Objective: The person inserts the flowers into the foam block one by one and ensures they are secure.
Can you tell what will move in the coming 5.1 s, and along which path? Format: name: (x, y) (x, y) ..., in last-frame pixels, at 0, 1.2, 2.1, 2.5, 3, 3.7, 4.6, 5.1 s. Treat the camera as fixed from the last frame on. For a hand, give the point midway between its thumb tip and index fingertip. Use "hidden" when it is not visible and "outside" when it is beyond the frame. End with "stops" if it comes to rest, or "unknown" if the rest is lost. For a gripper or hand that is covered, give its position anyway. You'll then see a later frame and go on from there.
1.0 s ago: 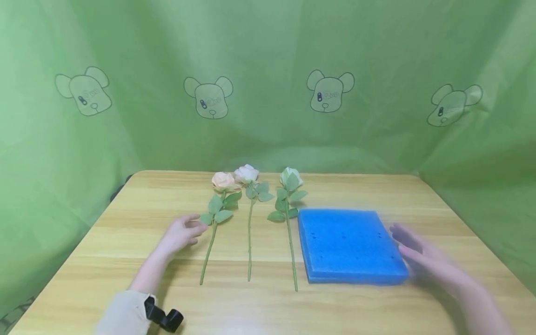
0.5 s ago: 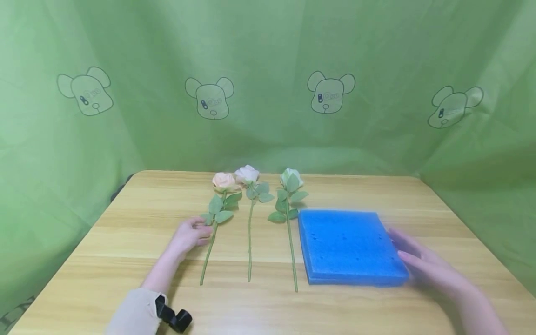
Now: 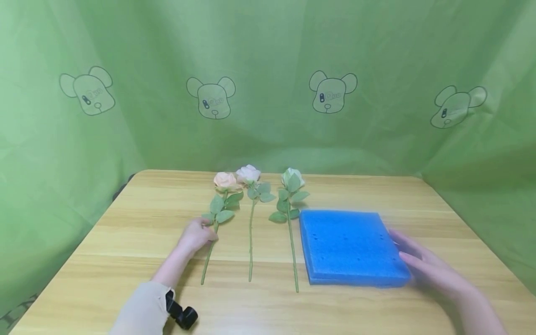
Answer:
peach rose: (218, 219) (223, 218) (224, 204) (231, 193) (253, 173) (300, 166) (386, 162) (410, 175)
left hand: (228, 228) (237, 235) (238, 222) (245, 213) (273, 203) (317, 194) (391, 199) (409, 209)
right hand: (406, 240) (406, 242) (408, 252) stops

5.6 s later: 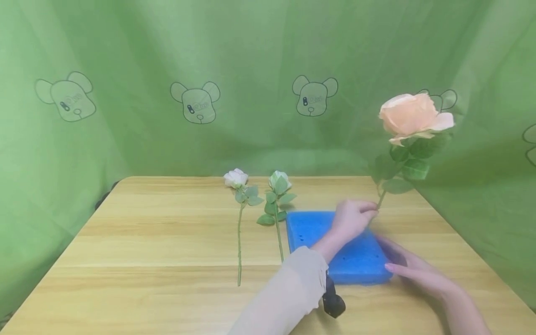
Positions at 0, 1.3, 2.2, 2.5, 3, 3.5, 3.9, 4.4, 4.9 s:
peach rose: (390, 180) (387, 189) (388, 194) stops
left hand: (390, 208) (387, 215) (385, 221) (384, 222) (369, 210) (339, 197) (306, 195) (283, 214) (286, 229)

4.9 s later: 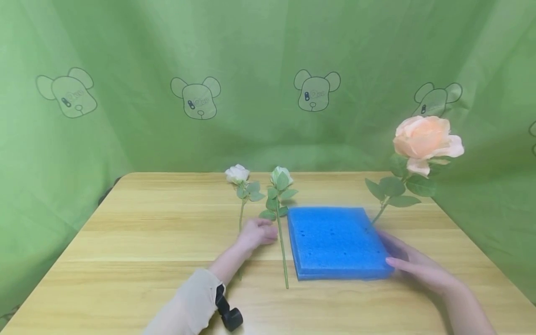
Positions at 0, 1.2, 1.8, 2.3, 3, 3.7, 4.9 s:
pale green rose: (278, 218) (282, 218) (281, 219) (279, 201) (313, 161) (348, 161) (349, 182)
left hand: (288, 225) (299, 227) (300, 233) (301, 226) (327, 200) (357, 202) (354, 214)

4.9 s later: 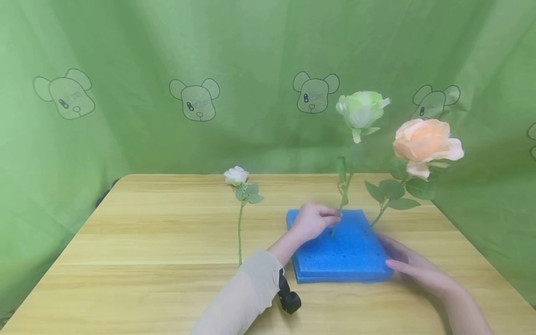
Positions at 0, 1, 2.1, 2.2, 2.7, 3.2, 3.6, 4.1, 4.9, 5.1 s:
pale pinkish-white rose: (240, 218) (240, 218) (240, 218) (240, 218) (240, 218) (240, 218) (240, 218) (243, 217) (250, 216) (251, 215)
left hand: (354, 216) (352, 217) (321, 207) (311, 205) (264, 204) (250, 226) (254, 231) (253, 232) (265, 233) (268, 232)

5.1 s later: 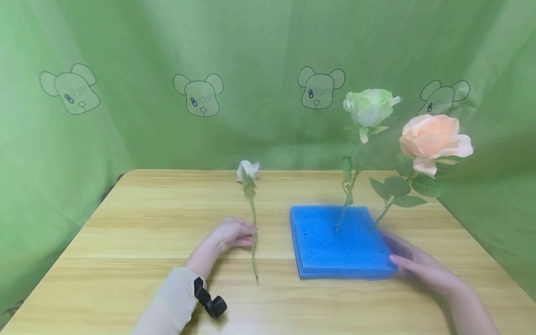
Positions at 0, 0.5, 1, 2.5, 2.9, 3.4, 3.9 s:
pale pinkish-white rose: (254, 211) (262, 191) (277, 169) (317, 160) (318, 169) (321, 177) (321, 184)
left hand: (270, 229) (277, 218) (291, 205) (327, 199) (327, 205) (327, 209) (327, 214)

